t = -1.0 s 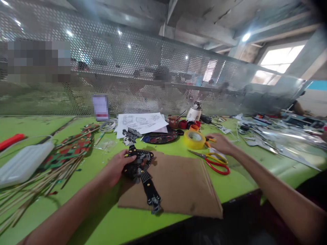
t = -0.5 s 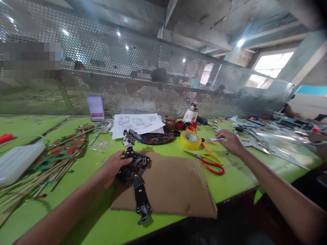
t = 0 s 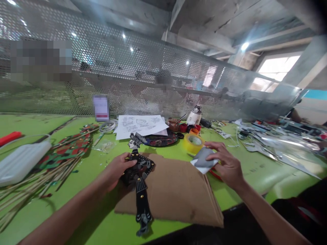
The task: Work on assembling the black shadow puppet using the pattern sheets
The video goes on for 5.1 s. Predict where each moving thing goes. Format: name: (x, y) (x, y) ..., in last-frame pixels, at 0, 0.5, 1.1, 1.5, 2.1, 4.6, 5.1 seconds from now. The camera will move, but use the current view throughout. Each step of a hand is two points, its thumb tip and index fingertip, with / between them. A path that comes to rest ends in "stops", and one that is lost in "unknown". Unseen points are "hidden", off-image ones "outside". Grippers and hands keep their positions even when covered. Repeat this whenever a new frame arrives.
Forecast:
small white paper piece: (204, 161) (193, 160) (195, 176) (200, 173) hidden (233, 153) (233, 153)
right hand: (211, 158)/(206, 161) (200, 159)/(195, 153) (198, 183)/(194, 185) (212, 184)/(201, 174) unknown

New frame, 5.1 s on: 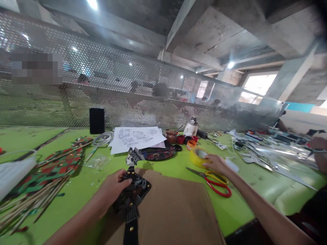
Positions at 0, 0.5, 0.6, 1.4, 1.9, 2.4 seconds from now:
black shadow puppet: (132, 199) (132, 198) (131, 197) (127, 206) (108, 184) hidden
yellow tape roll: (200, 157) (206, 156) (206, 157) (209, 162) stops
red and yellow scissors: (212, 181) (212, 181) (212, 181) (216, 173) (224, 181) (224, 181)
brown cardboard sheet: (168, 210) (168, 210) (168, 210) (168, 210) (168, 210) (179, 172)
left hand: (135, 179)/(132, 178) (134, 179)/(131, 178) (133, 179)/(130, 178) (131, 184)/(126, 182) (104, 166)/(99, 164) unknown
right hand: (204, 163)/(203, 158) (210, 163)/(210, 158) (210, 163)/(209, 155) (217, 181)/(214, 175) outside/(220, 219) (230, 163)/(226, 153)

